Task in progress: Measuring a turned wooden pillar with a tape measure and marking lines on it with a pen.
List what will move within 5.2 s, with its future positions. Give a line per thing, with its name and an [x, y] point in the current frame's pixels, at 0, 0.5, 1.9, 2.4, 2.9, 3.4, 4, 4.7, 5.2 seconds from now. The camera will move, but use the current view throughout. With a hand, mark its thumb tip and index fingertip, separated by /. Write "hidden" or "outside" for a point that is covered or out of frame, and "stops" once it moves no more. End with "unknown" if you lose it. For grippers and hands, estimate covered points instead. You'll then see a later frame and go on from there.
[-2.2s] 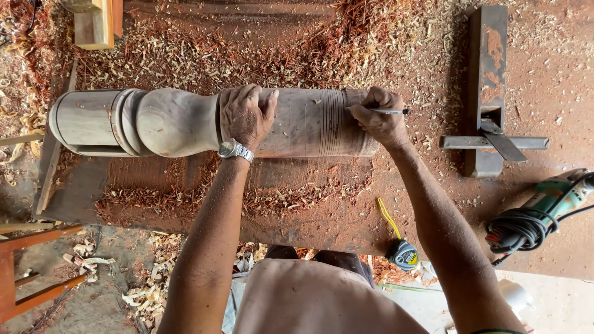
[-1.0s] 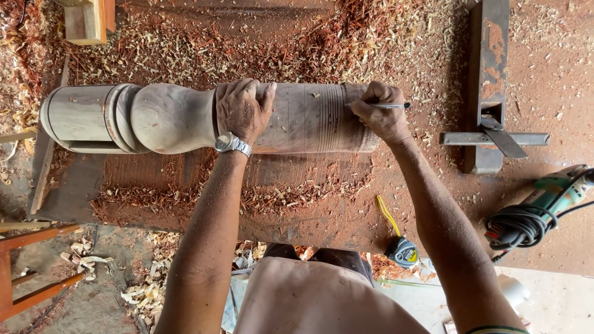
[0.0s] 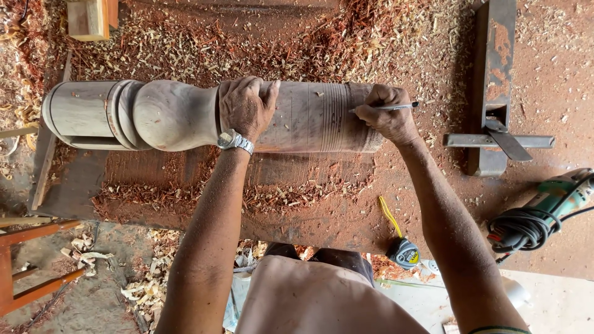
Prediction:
turned wooden pillar: [213, 116] [223, 123] [247, 182] [238, 150] [237, 148] [233, 146] [235, 143] stops
pen with black end: [387, 108] [450, 116] [428, 170] [438, 154] [396, 148] [399, 148] [399, 145] stops
left hand: [279, 84]/[261, 87] [285, 86]/[271, 106] [81, 180]/[71, 197] [248, 131]/[240, 122] [247, 131]/[237, 120] [248, 129]/[237, 119] [247, 127]/[237, 116] [246, 123]/[236, 116] [247, 120]/[239, 118]
right hand: [360, 108]/[371, 112] [431, 86]/[426, 82] [465, 141]/[457, 134] [428, 130]/[421, 123] [378, 147]/[381, 146] stops

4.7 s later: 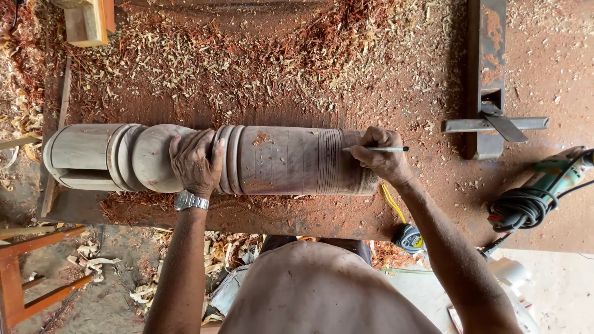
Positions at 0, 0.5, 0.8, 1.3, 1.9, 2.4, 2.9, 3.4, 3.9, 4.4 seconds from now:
pen with black end: [376, 149] [376, 148] [378, 148] [377, 146] [377, 142] [376, 140] [378, 139] stops
left hand: [220, 140]/[212, 131] [221, 137]/[215, 133] [222, 137]/[215, 133] [221, 136]/[215, 131] [223, 122]/[220, 131] [223, 120]/[218, 127] [225, 119]/[217, 126] [223, 117]/[217, 125] stops
right hand: [355, 150]/[364, 152] [355, 150]/[363, 152] [355, 150]/[363, 152] [356, 145]/[365, 149] [358, 135]/[365, 142] stops

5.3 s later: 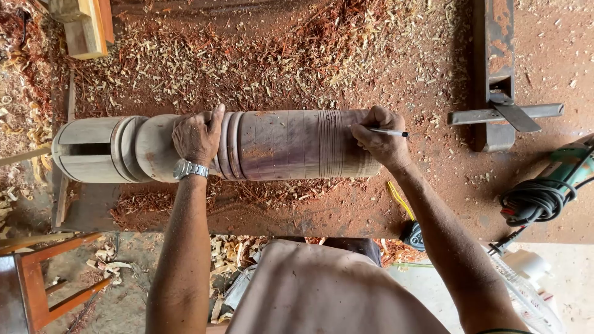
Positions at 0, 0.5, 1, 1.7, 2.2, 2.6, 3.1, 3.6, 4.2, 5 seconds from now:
left hand: [222, 108]/[215, 128] [222, 106]/[212, 124] [221, 104]/[214, 125] [221, 104]/[212, 127] [223, 101]/[212, 123] [222, 101]/[209, 118] [223, 100]/[213, 123] [223, 98]/[210, 122] [220, 93]/[212, 119] [222, 92]/[212, 113]

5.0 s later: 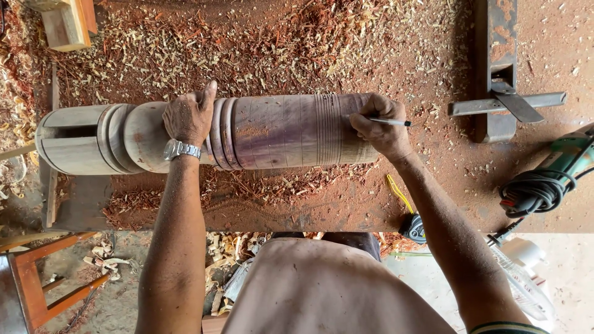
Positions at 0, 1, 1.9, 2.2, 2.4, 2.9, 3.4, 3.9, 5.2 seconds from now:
pen with black end: [379, 120] [380, 120] [381, 121] [381, 118] [381, 121] [381, 120] [381, 122] [384, 129] [379, 132]
left hand: [216, 84]/[206, 105] [215, 82]/[200, 111] [215, 80]/[201, 111] [215, 81]/[199, 112] [215, 82]/[198, 111] [215, 82]/[200, 112] [215, 84]/[205, 109] [211, 101]/[206, 120] [209, 100]/[203, 119]
right hand: [355, 116]/[364, 121] [356, 119]/[366, 122] [356, 126]/[365, 128] [355, 121]/[365, 123] [356, 124]/[368, 126] [355, 119]/[366, 123] [354, 120]/[366, 124] [361, 121]/[369, 126] [355, 131]/[367, 133]

